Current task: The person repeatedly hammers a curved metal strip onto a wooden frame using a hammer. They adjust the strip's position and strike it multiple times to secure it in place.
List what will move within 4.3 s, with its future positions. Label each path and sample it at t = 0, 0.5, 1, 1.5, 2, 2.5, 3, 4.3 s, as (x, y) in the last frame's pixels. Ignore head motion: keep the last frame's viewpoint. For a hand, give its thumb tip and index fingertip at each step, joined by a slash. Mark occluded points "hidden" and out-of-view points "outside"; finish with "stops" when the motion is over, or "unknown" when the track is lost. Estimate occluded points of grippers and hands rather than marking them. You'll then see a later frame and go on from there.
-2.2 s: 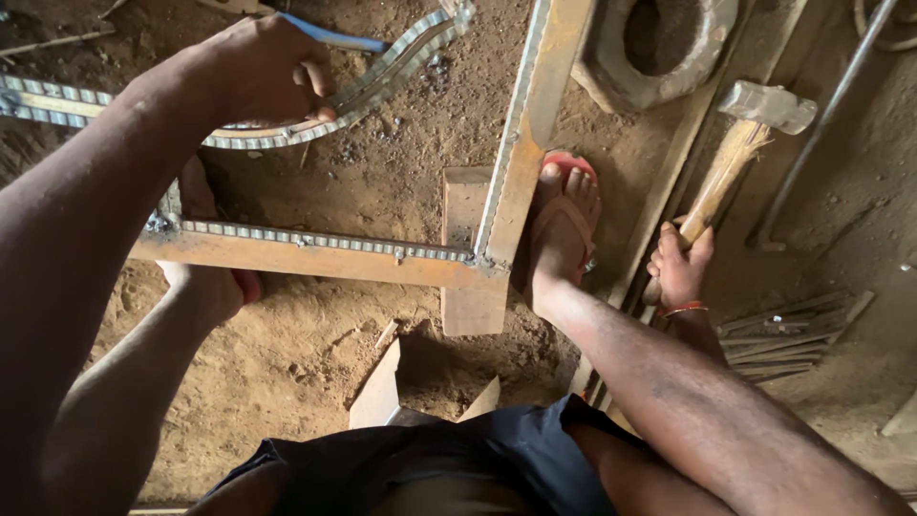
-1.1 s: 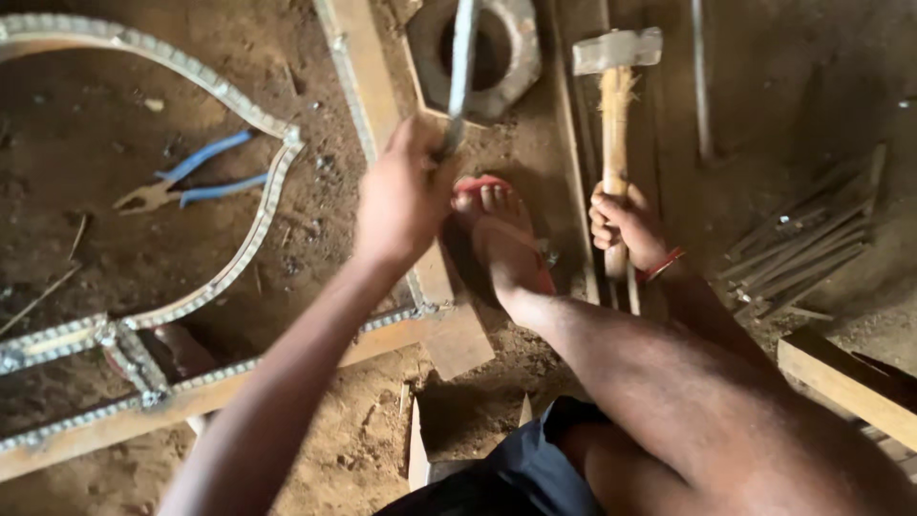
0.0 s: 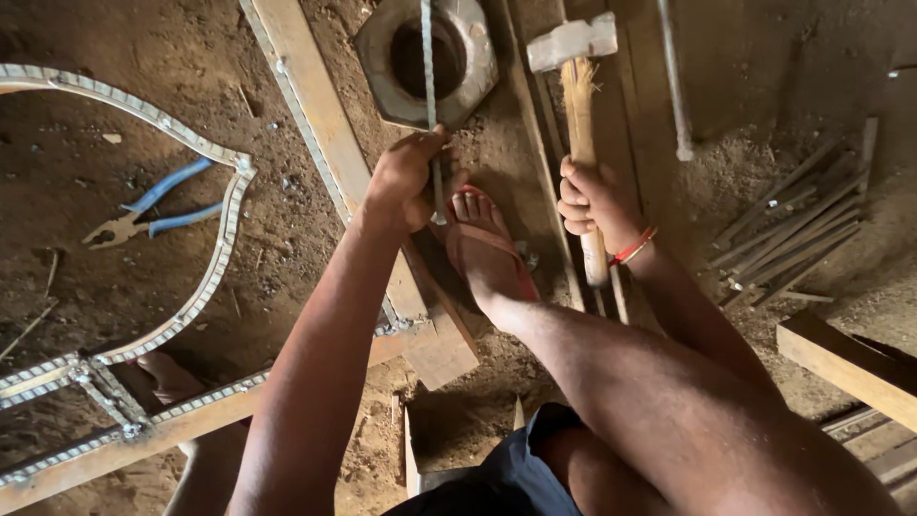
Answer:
wooden-handled hammer: (580, 126) (711, 67) (540, 66) (531, 92) (598, 114) (597, 109) (593, 105) (586, 97)
short curved ribbed metal strip: (430, 95) (429, 94) (426, 93) (427, 94) (286, 205) (193, 261) (204, 277) (211, 261)
left hand: (437, 126)/(449, 138) (438, 125)/(449, 141) (436, 122)/(446, 136) (440, 127)/(451, 139) (278, 265)/(298, 230) (179, 294)/(171, 273) (192, 300)/(186, 276) (206, 280)/(206, 262)
right hand: (567, 169)/(568, 179) (610, 128)/(611, 116) (536, 138)/(541, 124) (540, 158)/(534, 159) (576, 162)/(589, 170) (579, 156)/(587, 164) stops

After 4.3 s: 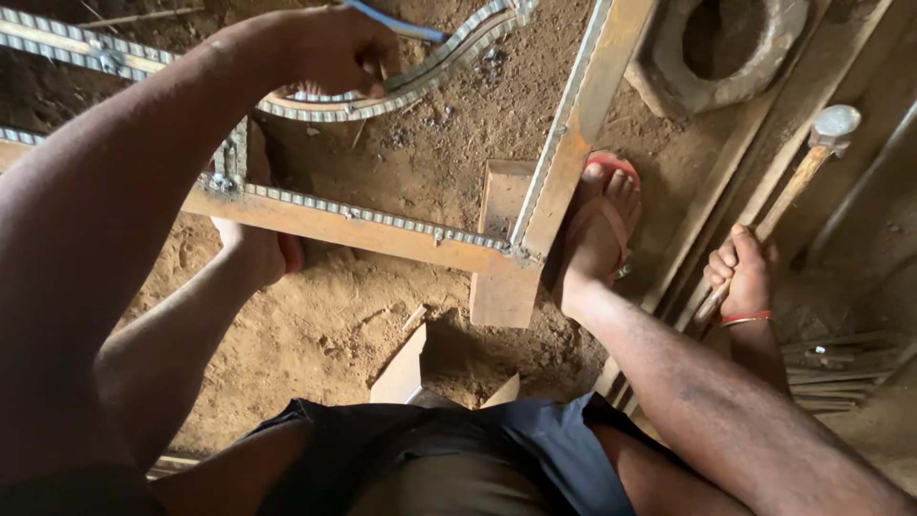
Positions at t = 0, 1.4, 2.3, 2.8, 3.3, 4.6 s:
wooden-handled hammer: (788, 195) (796, 198) (793, 197) (788, 198) (787, 200) (806, 228)
short curved ribbed metal strip: (398, 82) (408, 86) (405, 87) (403, 87) (406, 88) (617, 113)
left hand: (384, 96)/(391, 78) (391, 97)/(384, 89) (395, 94)/(382, 87) (391, 93)/(378, 87) (390, 100)/(383, 89) (577, 136)/(573, 117)
right hand: (740, 231)/(739, 243) (746, 233)/(745, 246) (745, 230)/(742, 241) (739, 232)/(737, 244) (740, 236)/(737, 242) (748, 250)/(749, 269)

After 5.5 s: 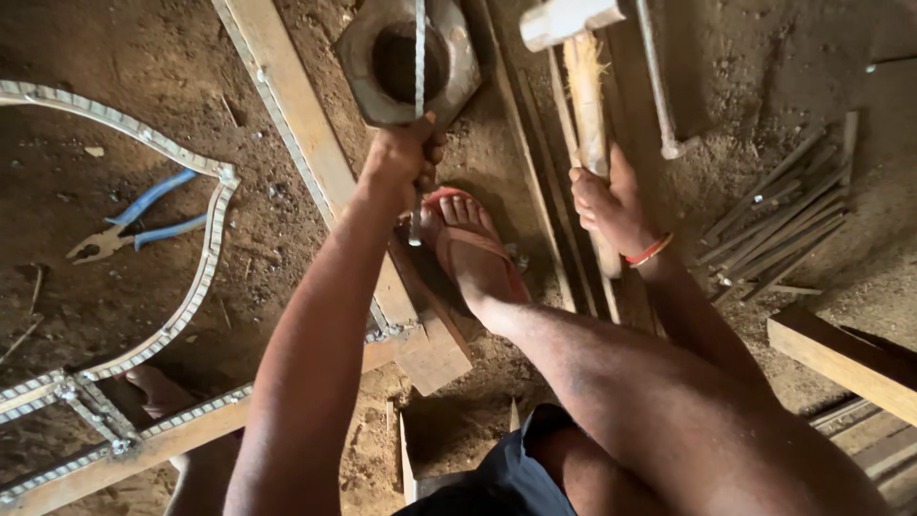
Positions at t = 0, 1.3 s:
short curved ribbed metal strip: (420, 103) (380, 185)
left hand: (429, 115)/(435, 142) (376, 226)/(384, 209)

